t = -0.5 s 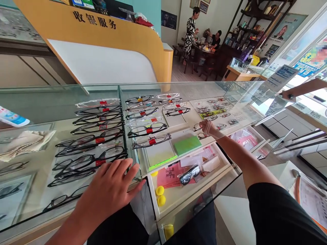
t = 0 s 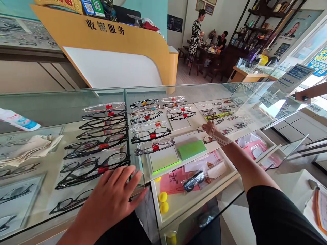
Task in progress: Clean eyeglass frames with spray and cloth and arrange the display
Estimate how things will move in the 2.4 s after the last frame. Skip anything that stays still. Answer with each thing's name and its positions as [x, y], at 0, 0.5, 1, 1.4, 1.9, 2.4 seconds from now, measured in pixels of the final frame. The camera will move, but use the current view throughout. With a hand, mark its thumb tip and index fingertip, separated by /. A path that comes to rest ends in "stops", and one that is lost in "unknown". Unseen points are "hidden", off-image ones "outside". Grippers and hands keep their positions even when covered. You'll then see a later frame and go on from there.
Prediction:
black oval eyeglasses with red tag: [182, 115] [182, 115] [182, 115] [182, 115] [187, 121] [217, 151]
left hand: [144, 183]/[140, 176] [145, 184]/[141, 174] [145, 181]/[143, 172] [143, 178]/[143, 170] [143, 177]/[141, 168] [138, 178]/[142, 168]

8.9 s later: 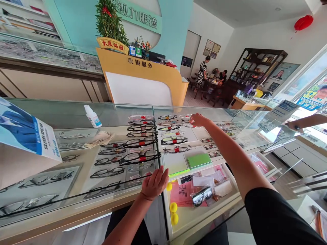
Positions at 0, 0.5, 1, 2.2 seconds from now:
thin-rimmed eyeglasses with red tag: [190, 121] [202, 129] [212, 135] [207, 183]
right hand: [192, 125]/[192, 125] [202, 134]/[202, 131] [209, 137]/[210, 135] [215, 184]/[212, 187]

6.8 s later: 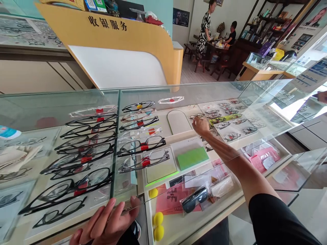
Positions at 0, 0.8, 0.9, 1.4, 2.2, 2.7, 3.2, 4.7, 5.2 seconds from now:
clear eyeglasses with red tag: [171, 100] [171, 100] [171, 100] [170, 102] [195, 208] [210, 179] [216, 140] [194, 110] [195, 112]
left hand: [134, 193]/[117, 208] [139, 192]/[135, 191] [139, 192]/[136, 191] [140, 189]/[139, 188] [137, 187]/[140, 184] [122, 204]/[119, 200] [109, 198]/[93, 205] unknown
right hand: [195, 122]/[194, 123] [180, 196]/[193, 198] [178, 158]/[188, 162] [173, 107]/[171, 103] [207, 228]/[184, 208] [211, 195]/[204, 177] [209, 150]/[208, 137] [193, 115]/[192, 115] [186, 128]/[188, 129]

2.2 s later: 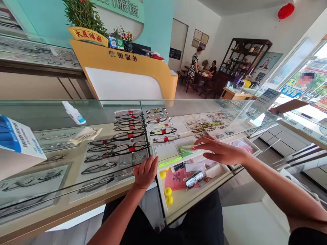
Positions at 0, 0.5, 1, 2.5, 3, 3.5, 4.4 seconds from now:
clear eyeglasses with red tag: [197, 145] [204, 157] [206, 136] [189, 118] stops
left hand: [154, 163]/[158, 158] [147, 170]/[150, 160] [132, 173]/[127, 170] unknown
right hand: [203, 154]/[191, 150] [205, 167]/[200, 158] [202, 143]/[201, 135] [189, 122]/[188, 123] [184, 131]/[185, 132] [182, 170]/[189, 170] [209, 125]/[213, 132]

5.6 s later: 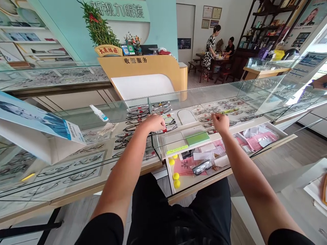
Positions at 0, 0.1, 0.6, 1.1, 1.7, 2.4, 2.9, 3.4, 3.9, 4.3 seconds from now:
bunch of black and grey eyeglasses: [166, 125] [168, 124] [201, 157] [193, 132] [197, 130] stops
left hand: [166, 129]/[164, 130] [167, 129]/[165, 130] [198, 161]/[196, 162] [194, 140]/[193, 141] [198, 137]/[197, 138] [199, 136]/[197, 135] [193, 130]/[195, 128] [195, 129]/[196, 129] [200, 137]/[198, 137] [199, 137]/[199, 137]
right hand: [213, 114]/[217, 121] [214, 114]/[218, 121] [219, 119]/[221, 117] [221, 116]/[222, 116] stops

